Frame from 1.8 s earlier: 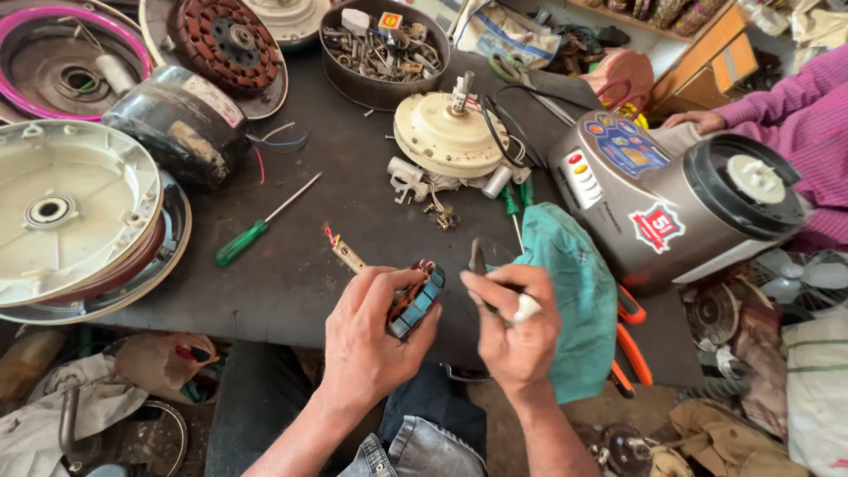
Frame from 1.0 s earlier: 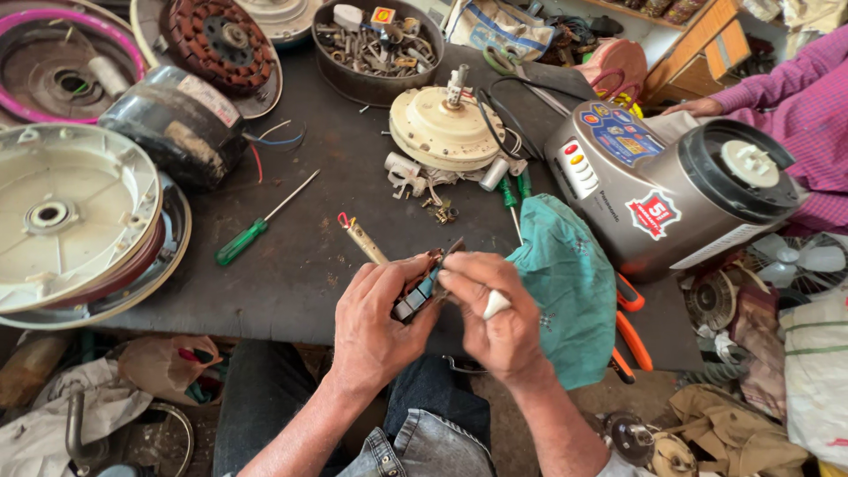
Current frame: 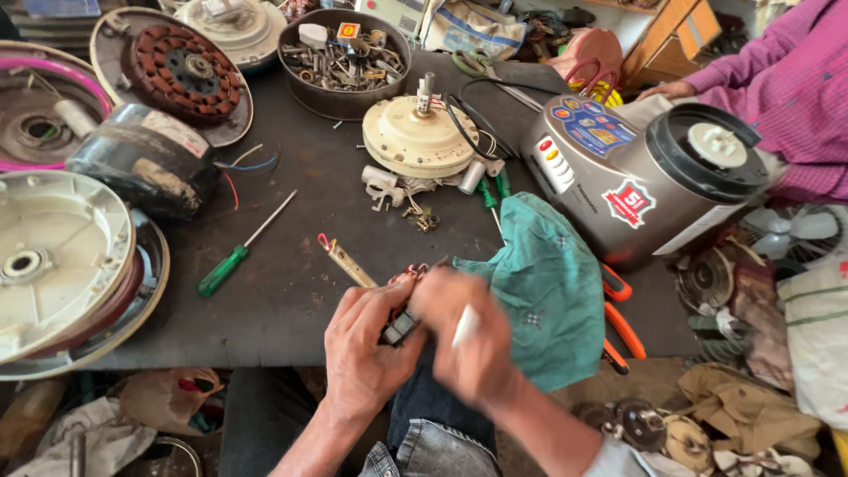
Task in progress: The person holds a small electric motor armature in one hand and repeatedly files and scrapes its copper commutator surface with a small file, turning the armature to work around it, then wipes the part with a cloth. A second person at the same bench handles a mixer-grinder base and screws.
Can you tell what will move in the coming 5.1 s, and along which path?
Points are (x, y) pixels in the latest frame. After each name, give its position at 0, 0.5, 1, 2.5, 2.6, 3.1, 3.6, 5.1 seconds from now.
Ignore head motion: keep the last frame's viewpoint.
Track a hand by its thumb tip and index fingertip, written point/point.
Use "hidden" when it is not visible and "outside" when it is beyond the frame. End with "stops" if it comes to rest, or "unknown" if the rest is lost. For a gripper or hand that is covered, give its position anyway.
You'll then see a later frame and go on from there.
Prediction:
small flat dark file: (437, 272) (432, 268) (428, 278) (421, 289) (432, 270) (433, 270) (430, 279) hidden
right hand: (433, 318)/(416, 297) (430, 314)/(409, 302) (447, 307)/(426, 296) (432, 333)/(409, 325) (442, 310)/(424, 296) (439, 296)/(424, 288) (447, 317)/(420, 310) (427, 345)/(405, 336)

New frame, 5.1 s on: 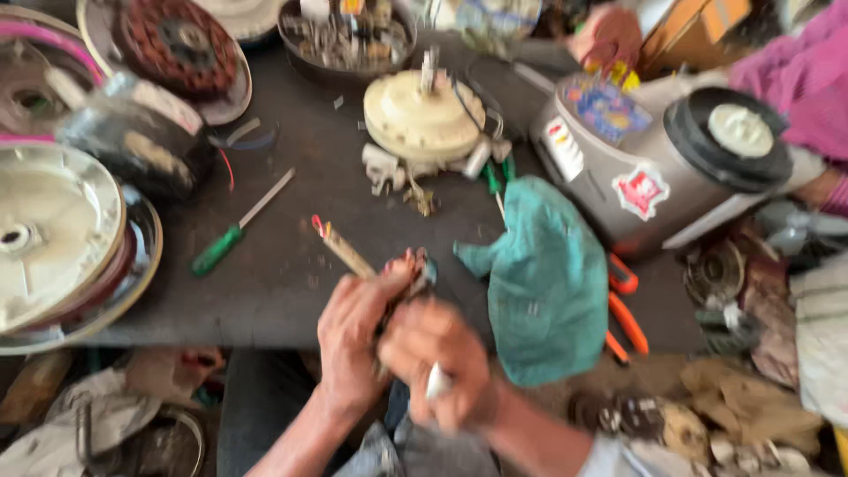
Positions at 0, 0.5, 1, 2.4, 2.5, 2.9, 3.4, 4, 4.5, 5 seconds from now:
small flat dark file: hidden hidden hidden (420, 272) (424, 267) (426, 269) (429, 252) (421, 260) (431, 251) (439, 252)
left hand: (414, 316)/(406, 270) (417, 319)/(408, 267) (404, 315)/(403, 270) (412, 306)/(404, 259) (413, 311)/(406, 262) (411, 305)/(406, 259) (410, 298)/(401, 263) (407, 293)/(398, 258) (408, 298)/(404, 251) (419, 300)/(410, 250)
right hand: (423, 333)/(399, 323) (420, 339)/(396, 328) (425, 317)/(404, 304) (441, 320)/(418, 306) (436, 325)/(411, 309) (431, 313)/(409, 299) (443, 296)/(426, 284) (433, 299)/(417, 284) (438, 308)/(418, 292) (449, 293)/(428, 278)

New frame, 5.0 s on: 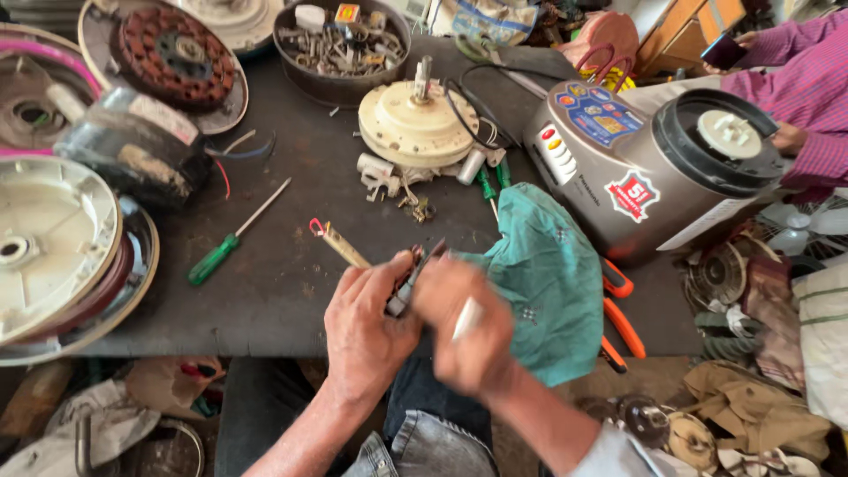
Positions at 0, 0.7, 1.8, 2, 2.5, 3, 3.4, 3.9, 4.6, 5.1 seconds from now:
right hand: (443, 298)/(422, 283) (444, 306)/(428, 301) (439, 300)/(427, 285) (447, 298)/(427, 283) (454, 302)/(436, 289) (443, 302)/(425, 284) (445, 307)/(424, 294) (443, 298)/(433, 283) (448, 308)/(427, 298) (453, 300)/(442, 301)

